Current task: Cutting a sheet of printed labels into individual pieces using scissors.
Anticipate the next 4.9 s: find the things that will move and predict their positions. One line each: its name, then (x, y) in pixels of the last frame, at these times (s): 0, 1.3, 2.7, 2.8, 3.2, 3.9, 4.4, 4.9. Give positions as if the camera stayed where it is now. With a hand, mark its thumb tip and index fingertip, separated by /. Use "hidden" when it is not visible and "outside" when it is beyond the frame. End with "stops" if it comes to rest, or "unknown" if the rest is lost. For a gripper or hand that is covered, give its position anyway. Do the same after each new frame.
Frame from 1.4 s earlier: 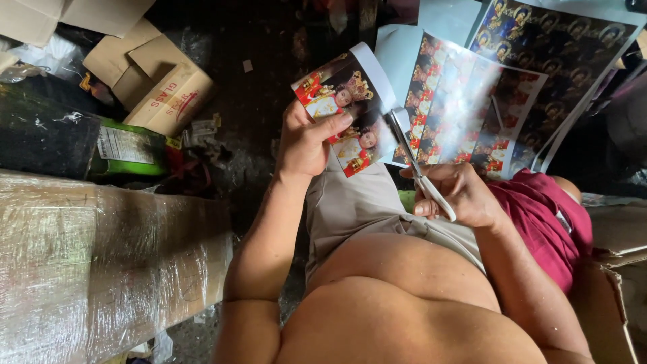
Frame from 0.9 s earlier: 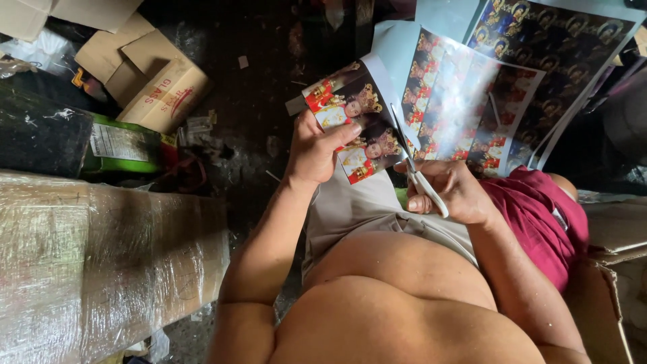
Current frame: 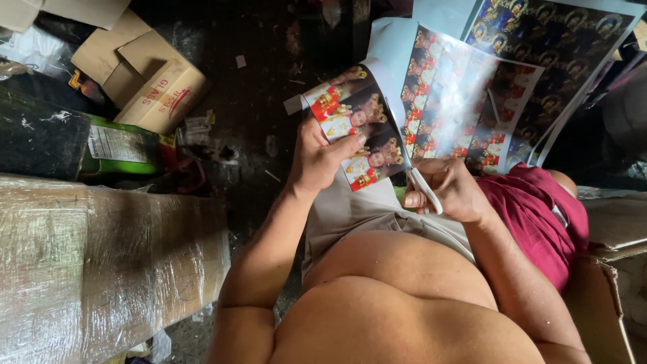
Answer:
strip of printed red and gold labels: (352, 119) (355, 103) (363, 123) (363, 123) (368, 129) (362, 117) (357, 110) (360, 112)
white paper margin strip: (386, 89) (395, 88) (399, 103) (399, 103) (402, 98) (398, 108) (394, 100) (400, 93)
left hand: (362, 142)/(353, 124) (358, 112)/(346, 90) (362, 116)/(355, 102) (363, 117)/(355, 103) (373, 124)/(366, 110) (345, 102)/(346, 97) (346, 98)/(347, 101) (363, 114)/(361, 121)

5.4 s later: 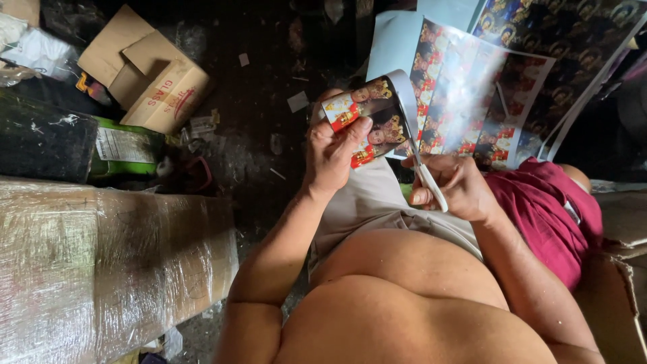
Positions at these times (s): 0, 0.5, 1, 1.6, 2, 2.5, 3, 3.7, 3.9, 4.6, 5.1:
white-handled scissors: (421, 166) (423, 166) (420, 169) (419, 168) (419, 168) (418, 166) (416, 161) (414, 161) (421, 153) (404, 122) (389, 116)
strip of printed red and gold labels: (366, 116) (374, 121) (351, 96) (352, 100) (355, 103) (359, 107) (370, 118) (371, 131) (353, 133) (296, 147) (344, 160)
white paper margin strip: (406, 99) (412, 103) (389, 80) (391, 73) (395, 78) (399, 79) (418, 92) (416, 105) (421, 121) (441, 188) (441, 188)
left hand: (366, 111)/(364, 115) (359, 115)/(359, 109) (354, 92)/(353, 87) (350, 109)/(349, 105) (354, 116)/(354, 111) (365, 126)/(365, 121) (382, 116)/(382, 115) (382, 142)/(379, 149) (364, 137)/(364, 136) (254, 123)/(249, 106) (267, 162)/(248, 151)
right hand: (409, 204)/(406, 168) (411, 202)/(408, 167) (409, 204)/(407, 168) (408, 203)/(406, 166) (410, 203)/(408, 168) (407, 202)/(405, 166) (406, 202)/(407, 176) (403, 197)/(406, 179) (408, 191)/(411, 176) (383, 157)/(383, 134) (385, 159)/(380, 123)

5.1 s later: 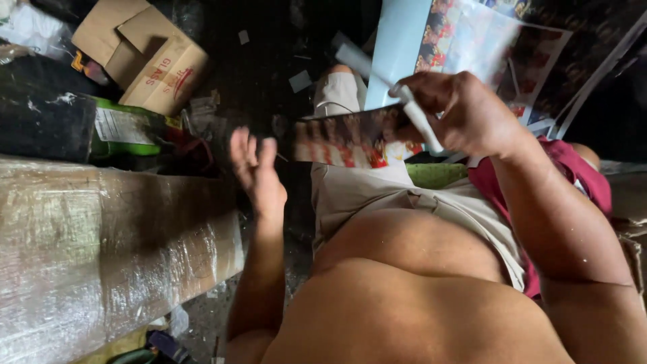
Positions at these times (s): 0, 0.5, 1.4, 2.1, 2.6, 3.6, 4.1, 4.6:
white-handled scissors: (401, 93) (430, 89) (427, 178) (417, 174) (415, 173) (417, 170) stops
strip of printed red and gold labels: (354, 140) (383, 150) (341, 127) (346, 133) (345, 135) (358, 143) (370, 151) (376, 152)
single red and gold label: hidden hidden (375, 77) (383, 91) (386, 91) (399, 99) (411, 112) (418, 114)
left hand: (273, 143)/(253, 131) (374, 143)/(373, 132) (331, 119)/(347, 73) (338, 121)/(365, 80) (342, 122)/(367, 79) (354, 128)/(385, 88) (371, 140)/(400, 104) (379, 143)/(405, 106)
right hand: (396, 139)/(391, 101) (425, 143)/(417, 94) (431, 219)/(412, 178) (416, 212)/(402, 177) (414, 209)/(402, 178) (414, 207)/(404, 174) (414, 207)/(406, 178) (415, 204)/(411, 181)

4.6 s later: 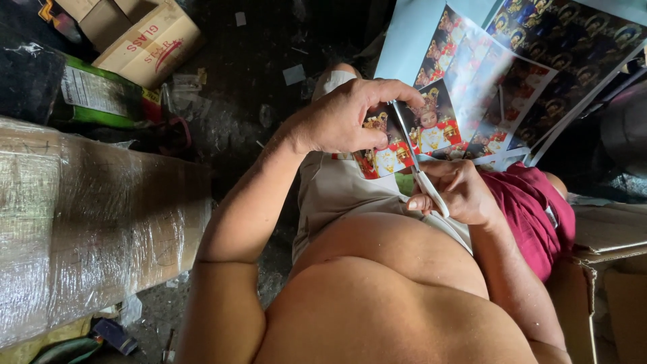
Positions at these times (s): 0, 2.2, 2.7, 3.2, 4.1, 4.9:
white-handled scissors: (419, 172) hidden hidden outside outside (488, 81)
strip of printed red and gold labels: (384, 150) (386, 151) (376, 148) (372, 147) (390, 125) (375, 119)
left hand: (388, 141)/(422, 107) (379, 140)/(411, 102) (371, 140)/(400, 101) (367, 141)/(396, 98) (384, 112)/(395, 64) (373, 106)/(342, 114)

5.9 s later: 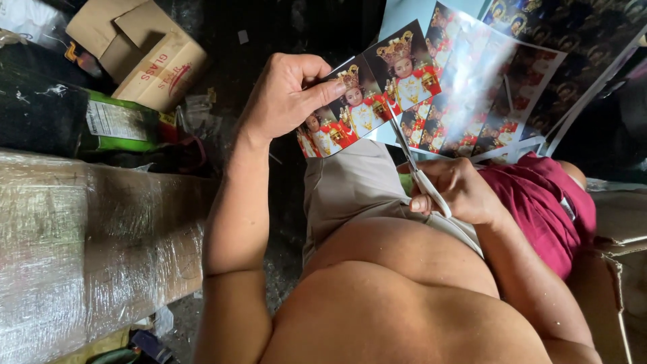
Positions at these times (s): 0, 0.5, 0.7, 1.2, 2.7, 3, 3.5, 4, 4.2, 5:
white-handled scissors: (416, 172) (415, 170) (415, 169) (418, 168) (415, 171) (412, 169) (470, 127) (490, 117) (500, 118) outside
strip of printed red and gold labels: (342, 113) (344, 120) (345, 120) (351, 126) (366, 148) (361, 150) (375, 166) (379, 178) (382, 174) (367, 171)
single red and gold label: (406, 67) (407, 78) (408, 78) (403, 90) (414, 117) (404, 113) (403, 117) (425, 132) (430, 130) hidden
left hand: (345, 85)/(322, 101) (349, 95)/(332, 108) (349, 94)/(332, 107) (357, 100)/(330, 113) (368, 124)/(398, 100) (364, 123)/(397, 94) (362, 149)/(382, 110) (376, 153)/(401, 122) (372, 152)/(403, 123) (361, 149)/(385, 119)
right hand: (411, 206)/(396, 176) (409, 206)/(399, 174) (409, 204)/(399, 175) (412, 203)/(404, 176) (407, 204)/(398, 178) (405, 205)/(397, 176) (450, 159)/(442, 135) (448, 146)/(458, 128) (457, 142)/(470, 119) unknown

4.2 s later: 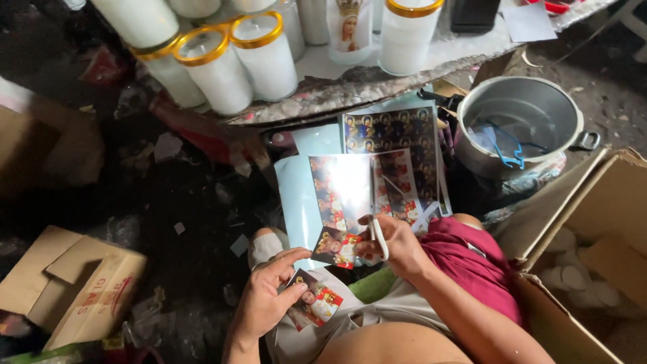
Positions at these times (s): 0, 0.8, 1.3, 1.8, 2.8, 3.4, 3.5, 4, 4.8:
white-handled scissors: (375, 218) (414, 103) (447, 2) outside (392, 151) (333, 225) (344, 209) (353, 197) (334, 270)
strip of printed red and gold labels: (314, 301) (304, 305) (296, 303) (299, 305) (302, 282) (305, 274) (307, 264) (298, 251) (268, 233)
left hand: (299, 287)/(310, 255) (291, 289)/(297, 257) (284, 290)/(289, 258) (286, 290)/(292, 259) (283, 271)/(277, 246) (300, 287)/(294, 280) (297, 293)/(288, 290) (269, 271)/(266, 268) (241, 256)/(234, 251)

